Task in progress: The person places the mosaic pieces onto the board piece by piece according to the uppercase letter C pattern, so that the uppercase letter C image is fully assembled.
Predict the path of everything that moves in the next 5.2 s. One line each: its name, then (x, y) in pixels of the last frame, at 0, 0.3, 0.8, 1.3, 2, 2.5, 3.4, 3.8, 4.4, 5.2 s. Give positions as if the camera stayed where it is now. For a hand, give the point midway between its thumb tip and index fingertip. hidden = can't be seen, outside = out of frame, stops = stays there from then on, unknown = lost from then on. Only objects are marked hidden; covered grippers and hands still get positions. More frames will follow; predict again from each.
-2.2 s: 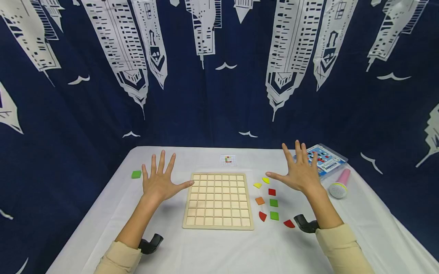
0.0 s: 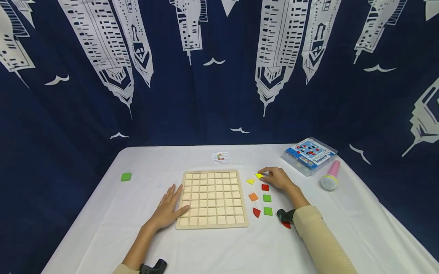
yellow quarter-circle mosaic piece: (259, 176) (261, 171) (230, 169) (218, 180) (217, 181) (221, 184) stops
red square mosaic piece: (265, 187) (265, 187) (265, 187) (265, 187) (265, 187) (265, 187) (264, 186) (239, 174) (215, 183) (215, 184)
right hand: (264, 176) (265, 171) (236, 170) (223, 180) (222, 181) (228, 178) (271, 186) (246, 175) (221, 183) (253, 178)

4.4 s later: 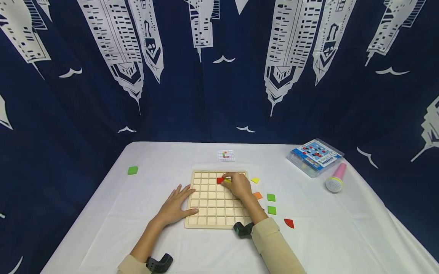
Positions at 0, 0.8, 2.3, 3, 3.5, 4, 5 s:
yellow quarter-circle mosaic piece: (255, 180) hidden (212, 180) stops
green square mosaic piece: (272, 197) (272, 197) (272, 197) (272, 197) (272, 197) (271, 195) (213, 186)
right hand: (226, 180) (258, 177) (218, 180) (238, 179) (276, 190) (277, 194) (219, 186)

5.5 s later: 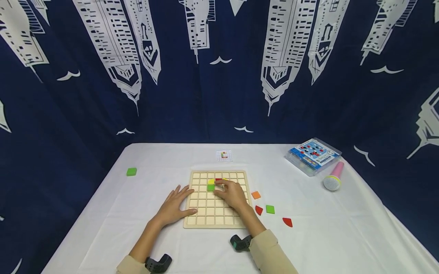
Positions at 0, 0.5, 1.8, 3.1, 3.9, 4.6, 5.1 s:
green square mosaic piece: (270, 209) (270, 209) (250, 191) (211, 195) stops
red quarter-circle mosaic piece: (259, 210) (259, 210) (259, 210) (259, 210) (259, 210) (232, 199) (211, 201)
right hand: (220, 187) (258, 189) (255, 193) (222, 192) (262, 206) (238, 202) (217, 203)

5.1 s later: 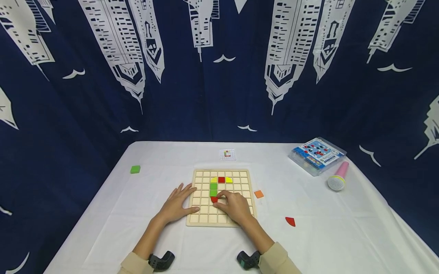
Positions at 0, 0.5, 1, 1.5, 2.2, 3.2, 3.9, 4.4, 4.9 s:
orange square mosaic piece: (259, 194) (259, 194) (259, 194) (259, 194) (222, 199) stops
red quarter-circle mosaic piece: (291, 221) (291, 221) (291, 221) (291, 221) (291, 221) hidden (291, 220) (279, 210) (274, 208)
right hand: (220, 201) (220, 201) (236, 194) (264, 193) (228, 199) (257, 198) (296, 221) (285, 209) (279, 208)

